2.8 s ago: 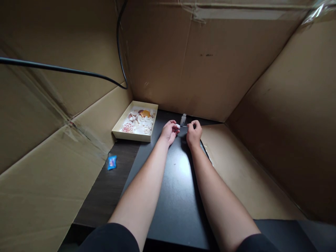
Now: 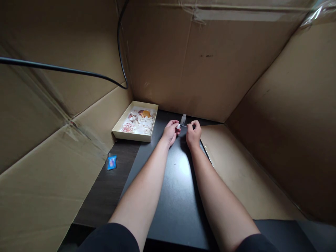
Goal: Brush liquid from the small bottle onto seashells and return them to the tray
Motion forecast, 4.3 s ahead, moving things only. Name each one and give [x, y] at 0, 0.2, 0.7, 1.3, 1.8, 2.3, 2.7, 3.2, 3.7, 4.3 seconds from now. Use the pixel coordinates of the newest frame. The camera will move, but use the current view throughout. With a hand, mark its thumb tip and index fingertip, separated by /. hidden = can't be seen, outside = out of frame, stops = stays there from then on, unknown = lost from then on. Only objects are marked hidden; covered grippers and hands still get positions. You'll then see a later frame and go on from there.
small brush with black cap handle: [187, 127] [186, 127] [186, 127] [185, 127] [184, 127] [184, 127] [185, 126] [186, 126] [188, 126] [193, 112]
left hand: [179, 124]/[178, 122] [179, 123]/[177, 122] [179, 124]/[178, 123] [179, 124]/[177, 122] [179, 123]/[176, 123] [178, 123]/[177, 122] [178, 123]/[178, 123] [178, 122]/[177, 123] [177, 123]/[176, 123] [152, 117]/[154, 117]
right hand: [189, 125]/[191, 126] [189, 125]/[190, 126] [189, 125]/[190, 126] [188, 125]/[190, 126] [187, 125]/[189, 127] [187, 125]/[189, 127] [188, 125]/[189, 127] [189, 125]/[190, 126] [190, 125]/[191, 127] [194, 110]/[196, 111]

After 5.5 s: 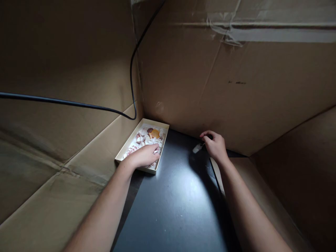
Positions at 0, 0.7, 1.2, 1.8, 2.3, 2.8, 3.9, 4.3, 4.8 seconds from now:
small brush with black cap handle: [204, 142] [198, 145] [200, 145] [200, 146] [200, 145] [201, 145] [207, 143] [211, 143] [209, 155]
shallow cream tray of seashells: [144, 145] [144, 145] [153, 148] [156, 152] [156, 152] [148, 147] [145, 147] stops
left hand: [156, 155]/[156, 157] [164, 151]/[162, 153] [174, 154]/[173, 154] [176, 158]/[175, 159] [176, 157]/[174, 158] [168, 151]/[165, 153] [150, 150]/[155, 149] [152, 155]/[155, 154] [148, 151]/[151, 150]
right hand: [205, 137]/[200, 137] [195, 143]/[191, 144] [196, 143]/[193, 143] [195, 143]/[193, 143] [197, 143]/[194, 143] [197, 142]/[194, 143] [204, 138]/[200, 137] [210, 136]/[207, 135] [212, 147]/[212, 157]

